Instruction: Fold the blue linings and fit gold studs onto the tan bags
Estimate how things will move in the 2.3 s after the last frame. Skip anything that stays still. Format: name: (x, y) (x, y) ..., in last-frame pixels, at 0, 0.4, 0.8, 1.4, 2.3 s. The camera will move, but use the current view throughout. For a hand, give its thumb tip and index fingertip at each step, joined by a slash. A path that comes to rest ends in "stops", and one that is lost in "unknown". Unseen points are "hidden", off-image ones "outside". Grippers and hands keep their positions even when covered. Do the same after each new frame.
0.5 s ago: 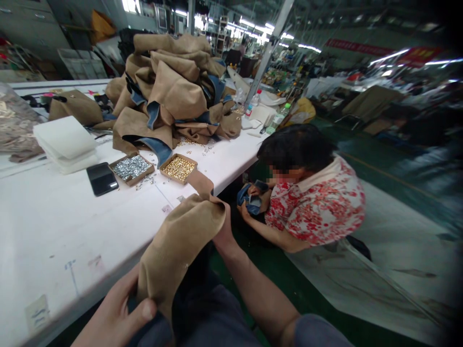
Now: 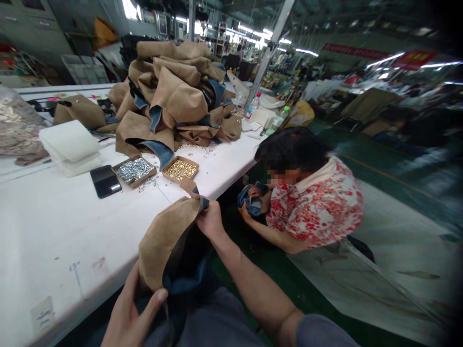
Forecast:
tan bag with blue lining: (171, 249) (161, 250) (137, 236) (125, 242) (123, 253)
left hand: (164, 286)/(150, 256) (128, 251)/(137, 246) (84, 238)/(99, 237) (81, 252)/(97, 241) (89, 267)/(92, 251)
right hand: (185, 212)/(189, 210) (176, 205)/(176, 196) (156, 197)/(154, 184) unknown

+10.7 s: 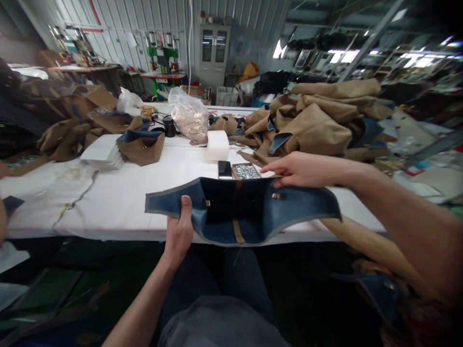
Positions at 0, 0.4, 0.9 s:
left hand: (189, 197)/(187, 191) (200, 195)/(200, 192) (208, 198)/(210, 200)
right hand: (275, 182)/(260, 172) (268, 193)/(263, 184) (248, 210)/(246, 212)

